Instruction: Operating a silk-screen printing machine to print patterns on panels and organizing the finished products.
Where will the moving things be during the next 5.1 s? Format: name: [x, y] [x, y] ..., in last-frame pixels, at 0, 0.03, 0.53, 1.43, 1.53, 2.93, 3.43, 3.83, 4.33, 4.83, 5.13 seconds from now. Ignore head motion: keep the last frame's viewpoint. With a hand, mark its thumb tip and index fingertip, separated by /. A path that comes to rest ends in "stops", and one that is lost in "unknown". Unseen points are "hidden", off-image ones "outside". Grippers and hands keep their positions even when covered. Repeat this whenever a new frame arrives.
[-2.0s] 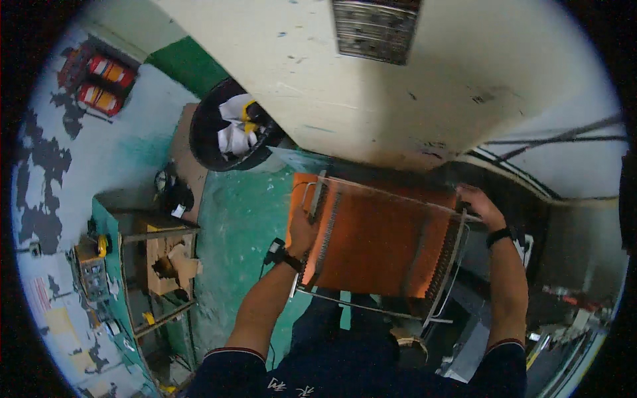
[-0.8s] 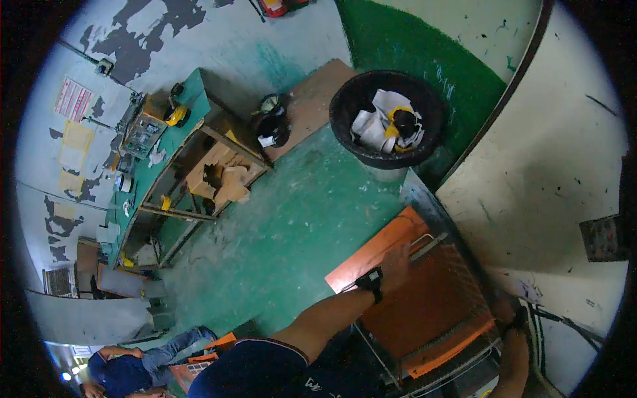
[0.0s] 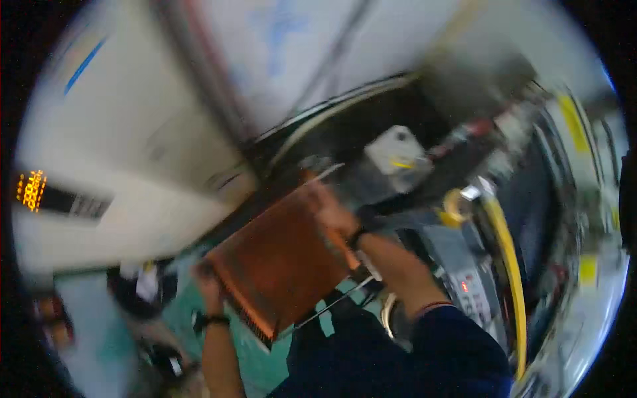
grid-printed panel: [261, 221] [245, 234] [231, 223] [308, 367] [312, 366] [317, 315] [317, 321] [321, 320] [316, 320] [318, 316] [313, 319]
left hand: [211, 269]/[205, 260] [210, 271]/[206, 264] [157, 283]/[145, 272] [241, 374]/[221, 365] [242, 374]/[221, 365] [262, 350]/[256, 339] [268, 354]/[263, 343] [270, 351]/[263, 342] [269, 354]/[263, 342] [271, 353]/[264, 341] [264, 349]/[259, 342]
right hand: [313, 213]/[302, 193] [314, 212]/[302, 192] [296, 200]/[296, 165] [389, 320]/[388, 295] [389, 318]/[388, 296] [336, 294]/[337, 289] [330, 293]/[334, 293] [331, 292]/[332, 299] [332, 290]/[330, 300] [332, 291]/[335, 291] [320, 291]/[322, 288]

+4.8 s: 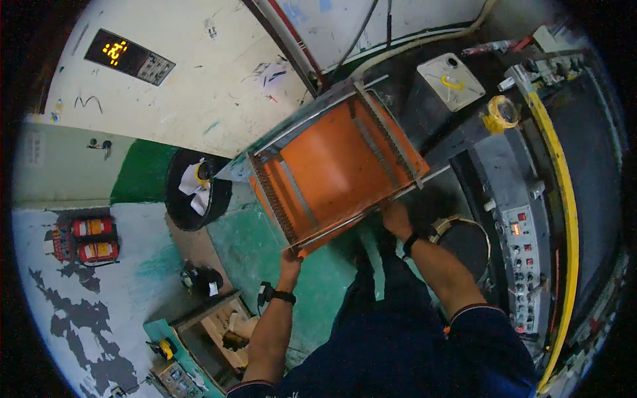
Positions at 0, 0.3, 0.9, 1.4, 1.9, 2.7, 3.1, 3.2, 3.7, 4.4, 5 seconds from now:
grid-printed panel: [355, 213] [348, 213] [340, 211] stops
yellow-wrapped pot of black ink: [164, 349] [164, 349] [164, 349] [164, 349] [164, 349] [164, 349] [164, 349] [164, 349] [164, 349] [166, 352] [194, 383]
ink spatula: hidden hidden hidden hidden [151, 345] [151, 345] [150, 345] [150, 346] [150, 350] [149, 359] [174, 389]
left hand: [302, 258]/[299, 244] [296, 253]/[294, 245] [304, 265]/[294, 257] [316, 331]/[317, 330] [252, 358]/[249, 356] [182, 360]/[181, 362] [176, 359]/[177, 357] [174, 358]/[175, 356] [182, 352]/[184, 352] [179, 353]/[179, 352] [206, 377]/[207, 378]
right hand: [383, 208]/[386, 209] [369, 201]/[373, 201] [392, 204]/[390, 198] [341, 229]/[342, 231] [242, 271]/[248, 269] [145, 328]/[142, 326] [148, 335]/[144, 336] [148, 337]/[145, 339] [149, 342]/[148, 345] [147, 354]/[147, 355] [172, 387]/[175, 392]

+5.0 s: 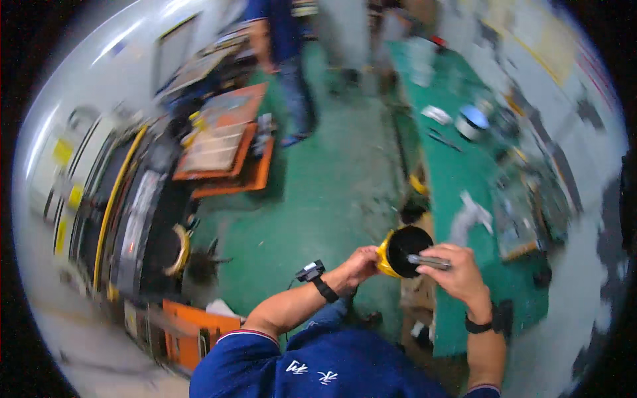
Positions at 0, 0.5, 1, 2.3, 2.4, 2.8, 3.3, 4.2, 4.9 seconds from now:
yellow-wrapped pot of black ink: [406, 253] [253, 220] [188, 206] [149, 193] [152, 191] [152, 188] [148, 188] [152, 191] [151, 196]
ink spatula: [428, 262] [247, 212] [174, 188] [142, 182] [143, 178] [145, 171] [139, 177] stops
left hand: [381, 258]/[386, 254] [254, 240]/[258, 232] [197, 226]/[198, 221] [156, 212]/[157, 205] [158, 211]/[159, 205] [160, 206]/[160, 201] [155, 207]/[156, 201] [157, 209]/[160, 203] [159, 212]/[161, 207]
right hand: [421, 272]/[426, 254] [237, 221]/[240, 211] [167, 195]/[170, 190] [142, 186]/[141, 184] [141, 182]/[141, 179] [142, 175]/[142, 172] [138, 181]/[138, 178] [142, 183]/[141, 180] [136, 181]/[136, 178]

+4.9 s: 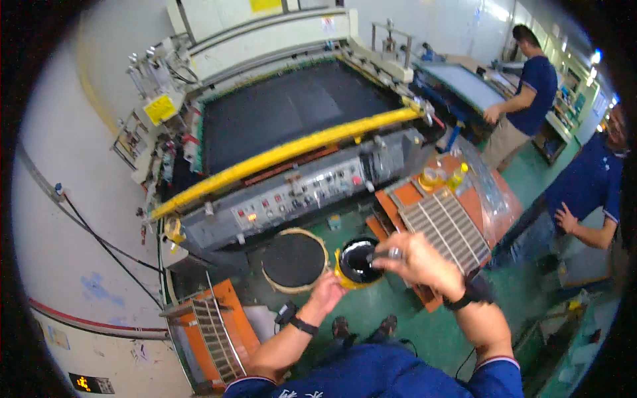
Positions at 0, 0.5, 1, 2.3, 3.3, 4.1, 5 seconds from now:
yellow-wrapped pot of black ink: [359, 262] [356, 260] [372, 257] [357, 260] [359, 256] [353, 254] [346, 247]
ink spatula: [386, 255] [385, 243] [397, 258] [370, 249] [383, 251] [376, 261] [374, 274]
left hand: [340, 276]/[348, 267] [335, 275]/[345, 260] [349, 270]/[357, 263] [335, 273]/[346, 260] [335, 269]/[345, 257] [331, 271]/[340, 258] [323, 266]/[331, 252]
right hand: [380, 264]/[383, 251] [377, 255]/[381, 242] [391, 274]/[389, 259] [368, 264]/[362, 247] [379, 266]/[375, 249] [376, 272]/[370, 258] [374, 285]/[369, 267]

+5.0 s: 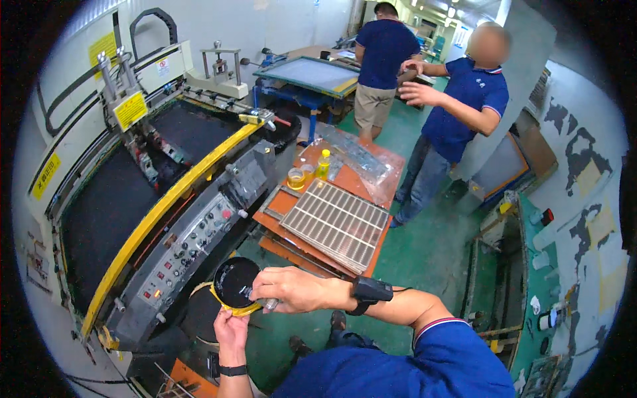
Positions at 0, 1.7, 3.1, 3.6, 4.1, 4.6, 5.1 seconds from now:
ink spatula: [265, 301] [263, 295] [259, 305] [255, 299] [257, 299] [258, 296] [249, 301]
left hand: [229, 312]/[229, 295] [229, 311]/[230, 292] [227, 319]/[225, 306] [227, 314]/[227, 305] [229, 309]/[229, 301] [229, 310]/[229, 300] [221, 314]/[222, 308]
right hand: [272, 310]/[256, 298] [332, 280]/[326, 264] [409, 349]/[404, 364] [385, 332]/[387, 338] [419, 281]/[417, 281] [336, 254]/[334, 242] [306, 259]/[299, 239]

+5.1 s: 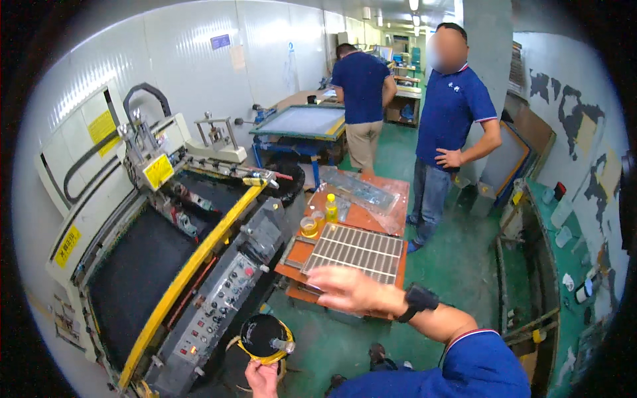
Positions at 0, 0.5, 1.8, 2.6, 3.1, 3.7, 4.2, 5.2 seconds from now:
yellow-wrapped pot of black ink: [265, 338] [263, 337] [271, 330] [231, 299] [205, 233] [194, 189] [196, 180] [235, 220]
ink spatula: [282, 345] [284, 344] [278, 327] [236, 258] [215, 171] [215, 141] [214, 137] [222, 176]
left hand: [256, 361]/[257, 354] [256, 361]/[257, 348] [263, 355]/[264, 339] [229, 329]/[228, 316] [199, 254]/[197, 247] [184, 200]/[185, 199] [188, 192]/[189, 190] [227, 240]/[227, 234]
right hand: [327, 295]/[317, 278] [304, 347]/[277, 325] [287, 339]/[279, 326] [241, 274]/[233, 257] [216, 178]/[213, 170] [215, 145]/[211, 139] [216, 142]/[213, 137] [227, 178]/[221, 175]

